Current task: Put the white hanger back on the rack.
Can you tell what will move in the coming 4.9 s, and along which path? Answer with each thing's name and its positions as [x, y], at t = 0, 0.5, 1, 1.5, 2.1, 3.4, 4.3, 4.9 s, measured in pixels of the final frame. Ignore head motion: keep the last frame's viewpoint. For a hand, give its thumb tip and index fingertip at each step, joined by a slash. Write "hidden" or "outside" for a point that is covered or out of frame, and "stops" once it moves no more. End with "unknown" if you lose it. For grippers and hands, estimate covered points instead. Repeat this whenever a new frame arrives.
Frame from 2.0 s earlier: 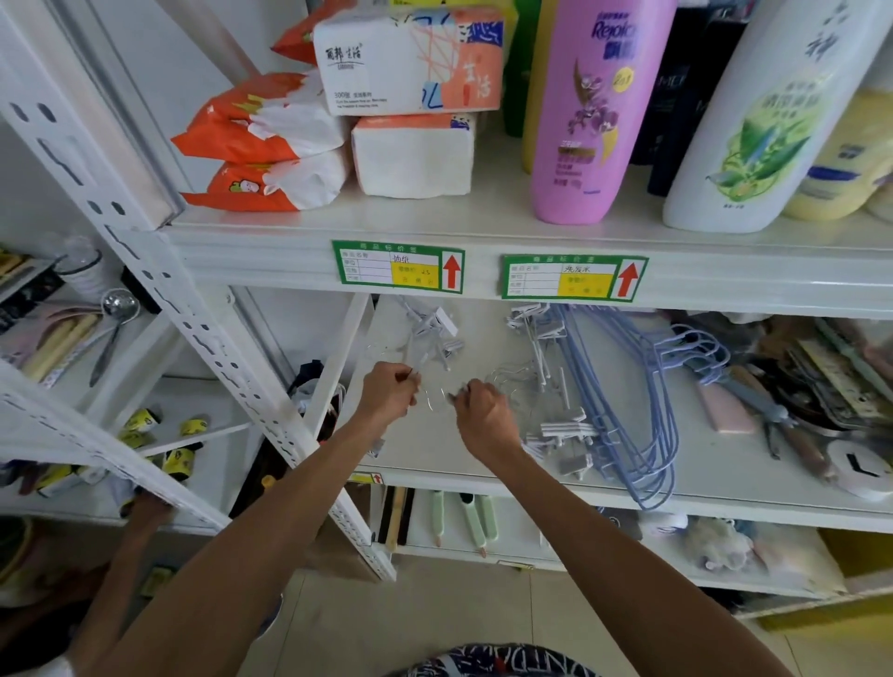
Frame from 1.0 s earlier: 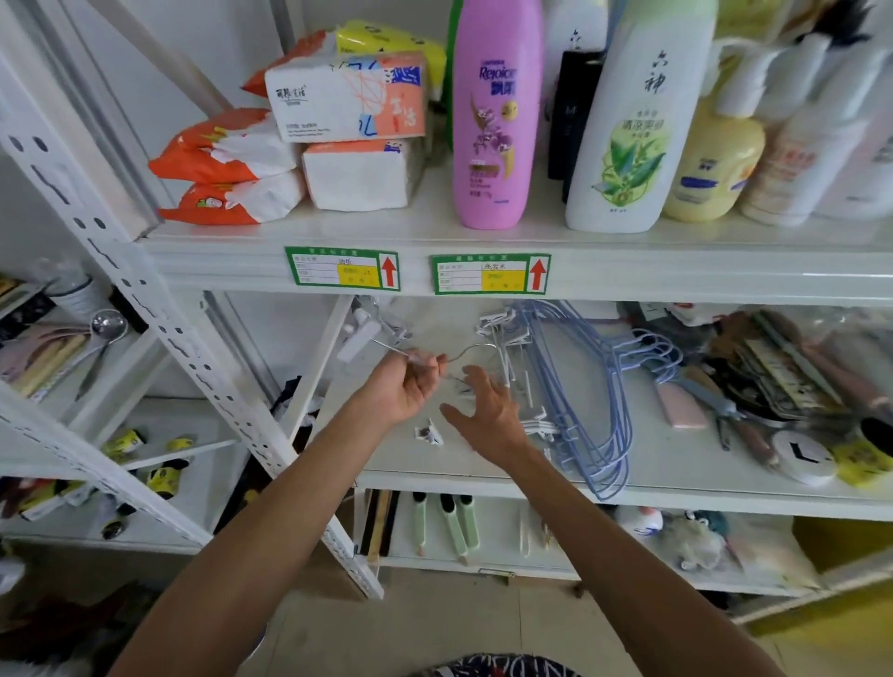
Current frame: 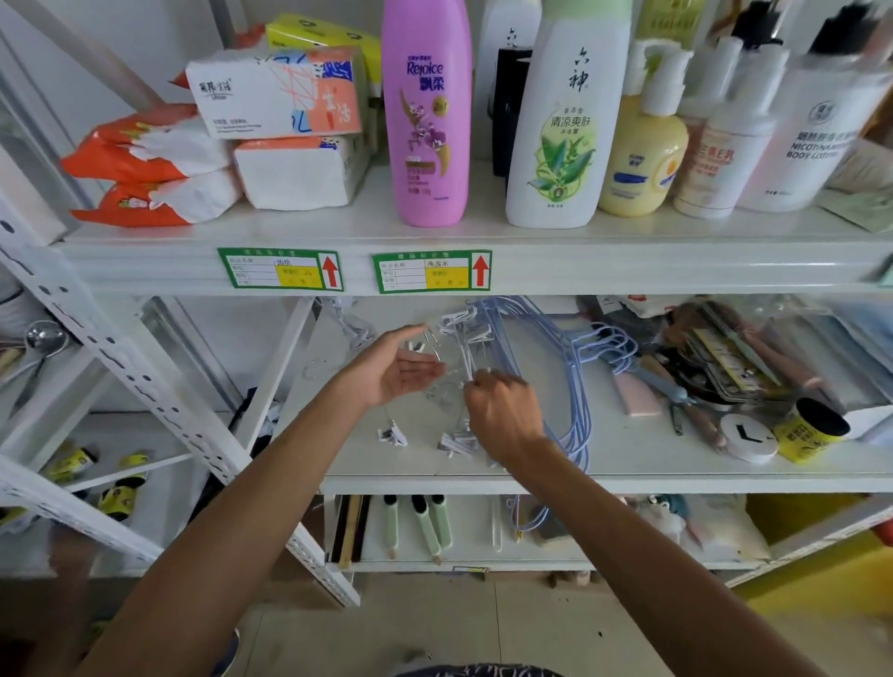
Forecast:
white clip hanger: [374, 387] [374, 387] [374, 387] [374, 387] [370, 379] [354, 354] [356, 398] [364, 397]
left hand: [429, 326]/[440, 364] [418, 357]/[428, 363] [429, 373]/[430, 371] [439, 380]/[438, 377] [411, 370]/[415, 373] [366, 368]/[369, 376] [350, 402]/[356, 403] [358, 365]/[358, 370]
right hand: [499, 422]/[488, 419] [478, 429]/[473, 403] [461, 417]/[476, 405] [445, 425]/[474, 388] [438, 445]/[464, 392] [431, 478]/[446, 411] [399, 424]/[408, 429] [433, 435]/[447, 443]

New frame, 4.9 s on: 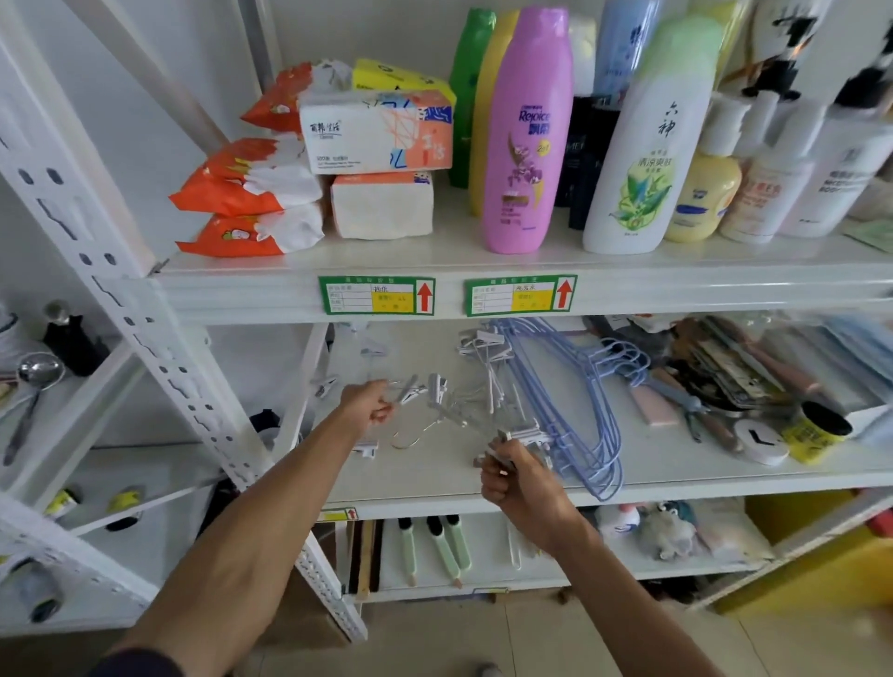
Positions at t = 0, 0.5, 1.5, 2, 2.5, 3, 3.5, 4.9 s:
white clip hanger: [453, 416] [476, 419] [493, 374] [456, 401] [437, 367] [461, 368] [482, 391] [489, 384]
white clip hanger: [384, 401] [412, 369] [399, 389] [395, 432] [392, 422] [406, 405] [428, 344] [404, 378]
left hand: [391, 387]/[391, 392] [404, 352]/[411, 354] [413, 365]/[410, 375] [435, 406]/[433, 424] [422, 406]/[412, 412] [419, 388]/[431, 390] [436, 357]/[439, 364] [409, 380]/[421, 385]
right hand: [490, 453]/[508, 459] [502, 458]/[510, 463] [527, 447]/[524, 447] [542, 421]/[518, 426] [521, 397]/[498, 378] [481, 357]/[471, 398] [484, 383]/[478, 394] [493, 426]/[496, 406]

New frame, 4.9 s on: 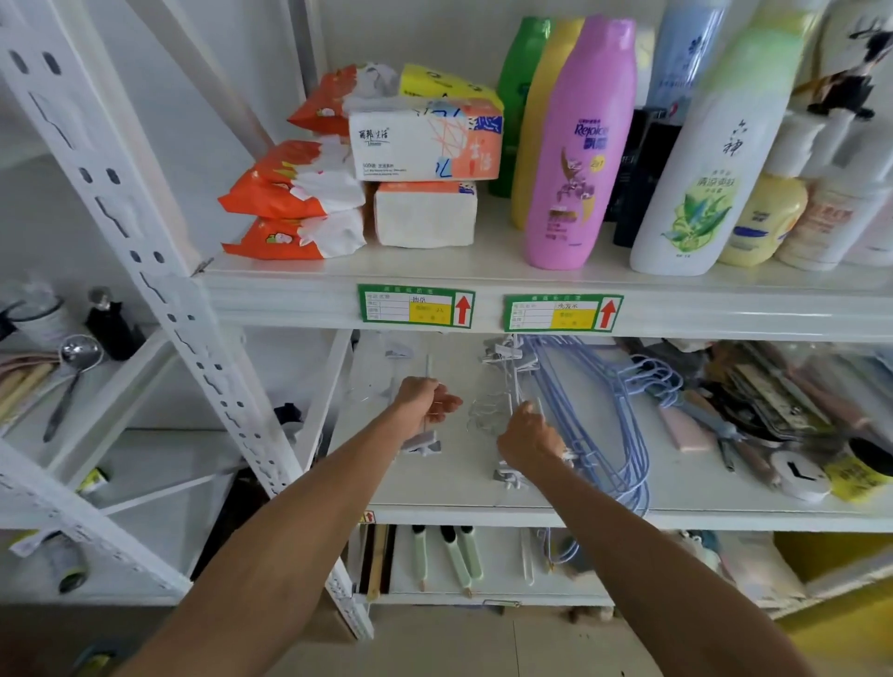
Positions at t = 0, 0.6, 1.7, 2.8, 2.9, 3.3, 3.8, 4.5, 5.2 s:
white clip hanger: [427, 384] [425, 386] [465, 434] [525, 473] [520, 460] [508, 430] [517, 413] hidden hidden
left hand: [432, 386]/[444, 392] [430, 377]/[441, 384] [459, 419]/[476, 436] [523, 470]/[512, 466] [511, 457]/[499, 456] [488, 422]/[487, 429] [411, 419]/[418, 426] [386, 436]/[375, 435] [388, 403]/[396, 408]
right hand: [515, 439]/[520, 418] [488, 400]/[504, 396] [464, 420]/[476, 450] [555, 427]/[555, 466] [570, 373]/[545, 440] [505, 491]/[515, 516] [539, 417]/[533, 421] [513, 417]/[520, 417] [500, 418]/[515, 417]

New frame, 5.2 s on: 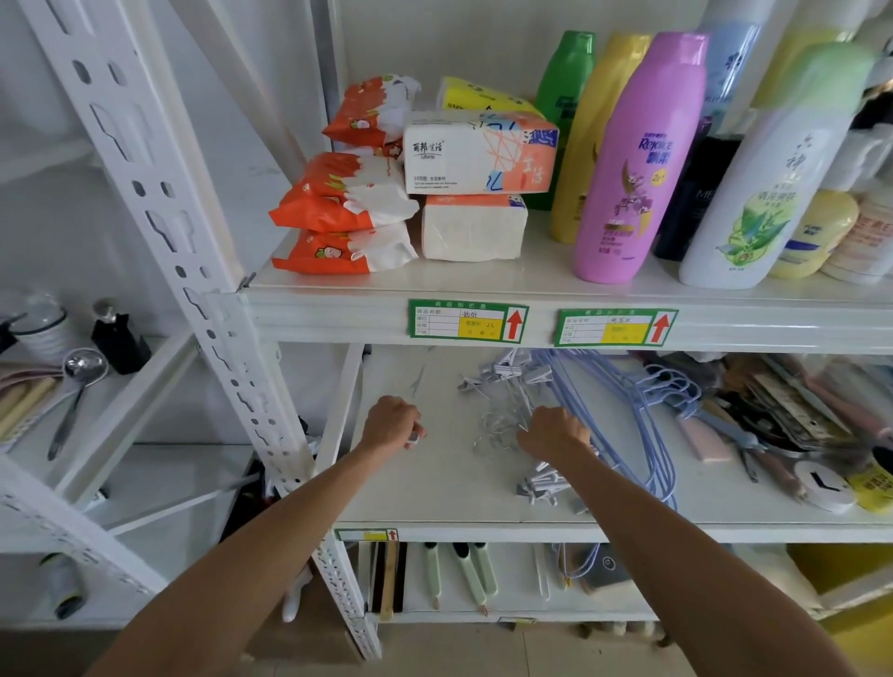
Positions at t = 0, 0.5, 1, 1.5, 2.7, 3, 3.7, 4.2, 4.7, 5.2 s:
white clip hanger: [414, 394] [466, 428] [503, 415] [558, 452] [512, 444] [489, 409] [494, 400] [487, 414] [507, 396] [511, 405]
left hand: [411, 417]/[419, 422] [424, 414]/[454, 437] [420, 356]/[432, 355] [512, 405]/[514, 417] [506, 407]/[491, 413] [477, 403]/[488, 417] [474, 374]/[468, 365] [468, 385]/[461, 366] [469, 368]/[446, 351] [457, 393]/[465, 399]
right hand: [524, 431]/[539, 430] [496, 410]/[475, 367] [511, 426]/[530, 450] [539, 464]/[537, 490] [534, 348]/[531, 367] [534, 351]/[530, 353] [546, 383]/[537, 389] [474, 440]/[482, 446] [516, 430]/[513, 431] [517, 412]/[512, 423]

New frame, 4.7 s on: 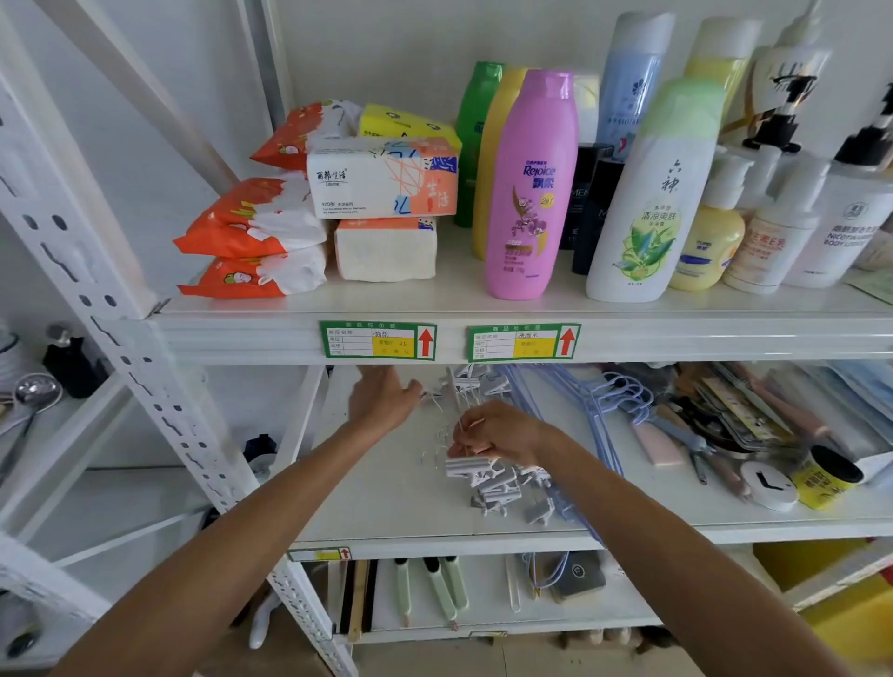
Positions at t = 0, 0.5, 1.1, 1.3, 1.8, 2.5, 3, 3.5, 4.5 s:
white clip hanger: [441, 410] [443, 417] [446, 427] [457, 425] [456, 429] [469, 424] [476, 410] [467, 429] hidden
bunch of white clip hangers: [495, 447] [495, 447] [495, 447] [495, 447] [495, 447] [495, 447] [495, 447] [495, 447] [450, 459]
left hand: [417, 382]/[396, 366] [405, 407]/[413, 413] [410, 403]/[422, 407] [412, 397]/[419, 410] [428, 434]/[423, 425] [438, 406]/[434, 417] [422, 372]/[431, 384] [423, 425]/[418, 418] [401, 426]/[383, 435]
right hand: [462, 443]/[458, 444] [461, 424]/[459, 435] [469, 430]/[453, 428] [476, 432]/[449, 427] [478, 417]/[477, 413] [476, 402]/[471, 401] [484, 375]/[476, 378] [474, 412]/[466, 414] [426, 439]/[442, 449]

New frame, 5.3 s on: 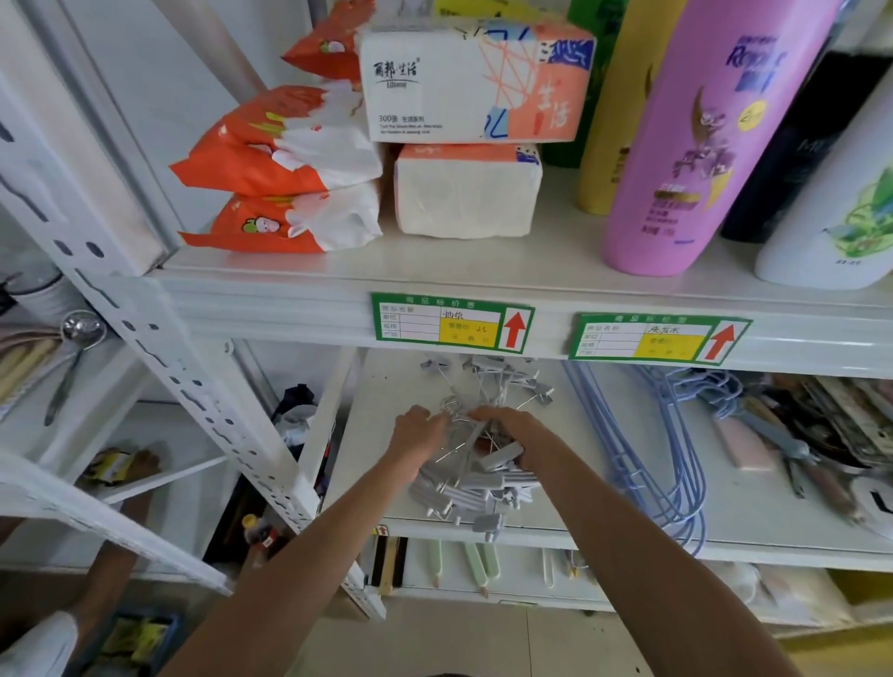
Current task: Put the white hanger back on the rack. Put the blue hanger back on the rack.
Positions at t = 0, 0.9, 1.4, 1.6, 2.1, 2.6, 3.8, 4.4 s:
bunch of white clip hangers: [473, 447] [469, 436] [473, 439] [468, 439] [447, 439] [390, 436] stops
bunch of blue hangers: [645, 440] [645, 440] [645, 440] [645, 440] [645, 440] [645, 440] [667, 428] [657, 440]
left hand: [446, 418]/[437, 426] [457, 409]/[441, 423] [472, 407]/[440, 399] [423, 425]/[410, 430] [438, 428]/[452, 442] [383, 427]/[387, 443] [502, 423]/[473, 405] [632, 451]/[612, 459]
right hand: [462, 419]/[474, 429] [478, 398]/[480, 416] [456, 415]/[488, 415] [449, 416]/[485, 418] [436, 403]/[476, 402] [381, 408]/[423, 395] [625, 421]/[624, 421] [653, 464]/[663, 464]

